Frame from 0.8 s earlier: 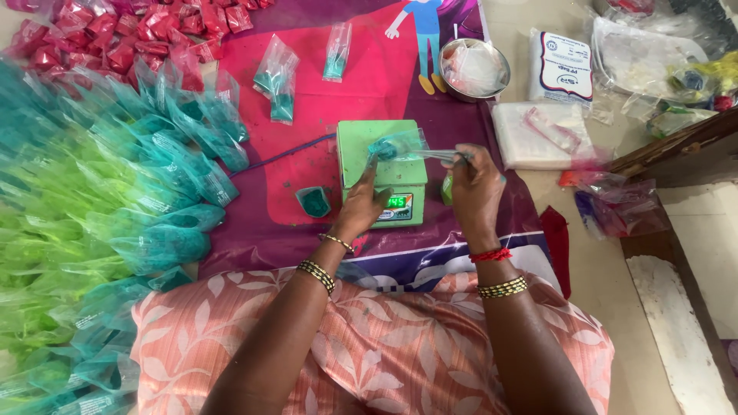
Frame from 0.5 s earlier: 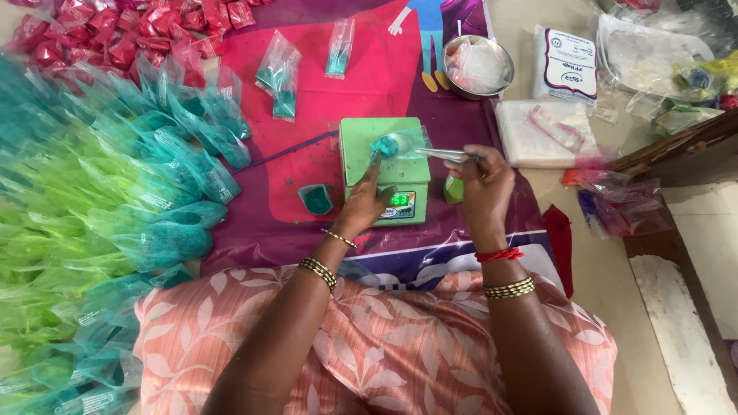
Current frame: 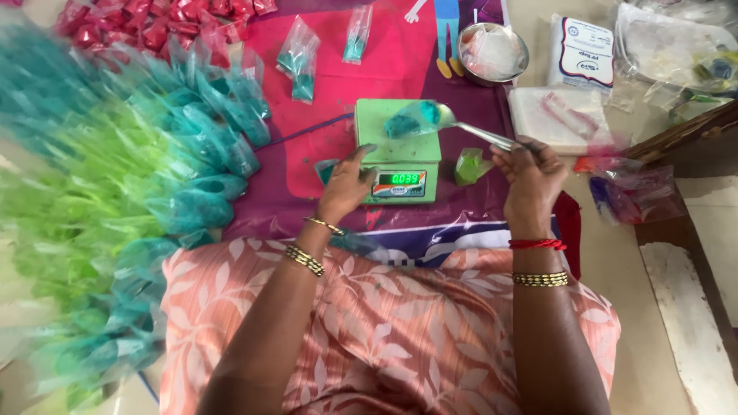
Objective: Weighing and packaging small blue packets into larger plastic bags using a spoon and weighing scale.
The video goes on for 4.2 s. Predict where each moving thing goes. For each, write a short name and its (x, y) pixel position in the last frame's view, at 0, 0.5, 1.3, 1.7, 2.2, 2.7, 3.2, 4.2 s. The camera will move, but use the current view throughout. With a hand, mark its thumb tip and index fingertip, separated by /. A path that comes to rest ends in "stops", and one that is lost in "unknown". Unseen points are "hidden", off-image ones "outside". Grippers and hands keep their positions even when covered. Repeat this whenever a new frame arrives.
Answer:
metal spoon: (475, 130) (476, 162) (451, 181) (438, 184) (438, 186) (414, 199) (410, 205) (390, 213)
small teal powder packet: (352, 242) (352, 242) (352, 242) (290, 227) (343, 207) (369, 208) (377, 207) (364, 205)
left hand: (375, 170)/(370, 143) (393, 246)/(394, 245) (325, 197)/(330, 194) (328, 198)/(327, 198) (325, 193)/(325, 187) (348, 197)/(349, 186) (359, 203)/(358, 187) (349, 196)/(349, 183)
right hand: (517, 145)/(515, 139) (526, 183)/(523, 176) (499, 194)/(495, 188) (485, 195)/(481, 189) (484, 195)/(479, 190) (453, 201)/(451, 195) (441, 209)/(440, 199) (408, 229)/(401, 215)

